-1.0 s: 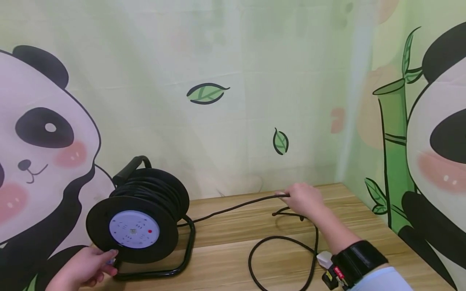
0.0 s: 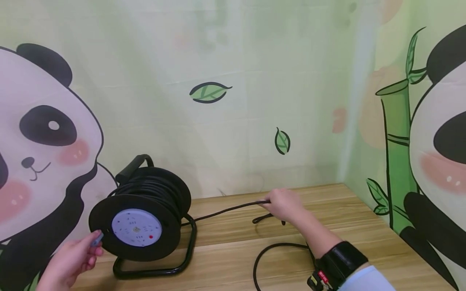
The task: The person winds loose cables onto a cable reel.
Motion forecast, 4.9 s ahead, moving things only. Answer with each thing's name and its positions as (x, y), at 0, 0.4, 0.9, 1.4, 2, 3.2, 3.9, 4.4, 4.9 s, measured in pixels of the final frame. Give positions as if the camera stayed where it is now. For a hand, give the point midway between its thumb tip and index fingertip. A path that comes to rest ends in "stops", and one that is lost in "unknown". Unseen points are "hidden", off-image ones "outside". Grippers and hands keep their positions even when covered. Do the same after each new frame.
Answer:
black cable with white plug: (267, 217) (257, 218) (247, 221) (237, 224) (260, 215) (257, 213) (258, 211) (260, 209) hidden
left hand: (112, 231) (109, 222) (111, 211) (115, 205) (126, 200) (130, 201) (128, 201) stops
right hand: (257, 203) (250, 207) (240, 211) (230, 213) (218, 217) (226, 229) (231, 228) (237, 220) unknown

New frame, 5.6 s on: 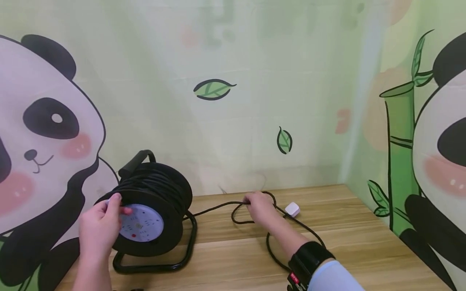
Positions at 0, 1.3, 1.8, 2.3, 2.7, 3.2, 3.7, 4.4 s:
black cable with white plug: hidden (274, 207) (286, 194) (297, 197) stops
left hand: (129, 196) (128, 196) (126, 196) (126, 196) (127, 196) (131, 196) (135, 196) (152, 201)

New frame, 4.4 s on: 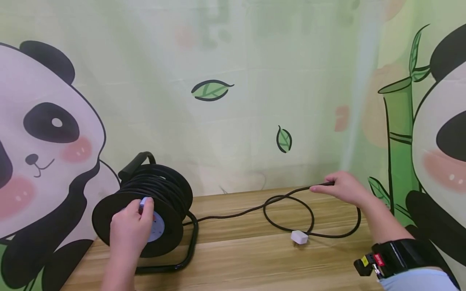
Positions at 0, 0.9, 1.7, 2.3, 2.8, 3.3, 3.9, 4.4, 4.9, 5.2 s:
black cable with white plug: (297, 199) (288, 197) (272, 201) (259, 207) (252, 220) (249, 227) (253, 231) (252, 201) stops
left hand: (152, 203) (175, 221) (180, 235) (176, 244) (167, 248) (157, 254) (142, 253) (125, 247) (114, 233) (114, 230)
right hand: (313, 187) (284, 197) (267, 203) (253, 206) (242, 208) (233, 210) (220, 212) (205, 216) (200, 218) (200, 220)

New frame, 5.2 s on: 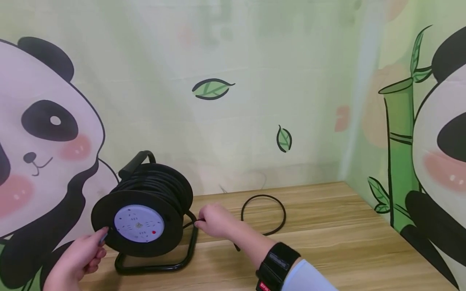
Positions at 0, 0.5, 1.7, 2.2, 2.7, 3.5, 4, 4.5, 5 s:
black cable with white plug: (251, 200) (251, 196) (285, 193) (305, 190) (307, 191) (301, 197) (294, 199) (285, 201) (275, 202)
left hand: (114, 230) (113, 229) (112, 228) (110, 225) (111, 223) (108, 215) (112, 207) (119, 201) (131, 196)
right hand: (201, 220) (221, 209) (276, 195) (310, 187) (321, 185) (310, 193) (299, 196) (290, 198) (280, 199)

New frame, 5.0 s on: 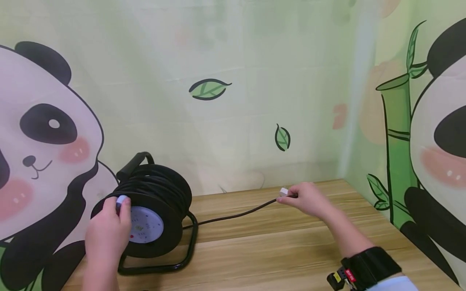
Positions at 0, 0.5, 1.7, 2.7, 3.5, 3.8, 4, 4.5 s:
black cable with white plug: (273, 201) (256, 206) (254, 222) (248, 215) (252, 202) (257, 202) (263, 199) (261, 198)
left hand: (130, 197) (151, 199) (175, 229) (176, 234) (176, 235) stops
right hand: (278, 198) (263, 203) (222, 219) (224, 216) (259, 200) (267, 196) (278, 191) (280, 187)

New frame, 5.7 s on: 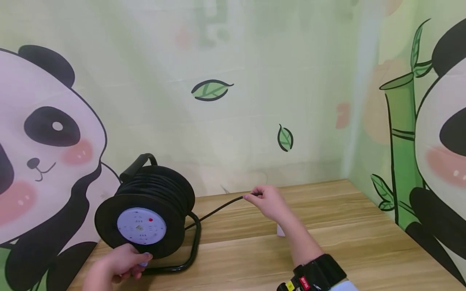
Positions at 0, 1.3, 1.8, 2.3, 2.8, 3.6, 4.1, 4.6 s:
black cable with white plug: (240, 198) (201, 218) (214, 215) (238, 207) (239, 209) (228, 216) (211, 221) (197, 231)
left hand: (150, 255) (114, 228) (113, 226) (113, 226) (114, 224) (122, 203) (146, 200) (163, 208)
right hand: (243, 194) (201, 215) (212, 212) (242, 206) (248, 209) (230, 215) (208, 219) (192, 228)

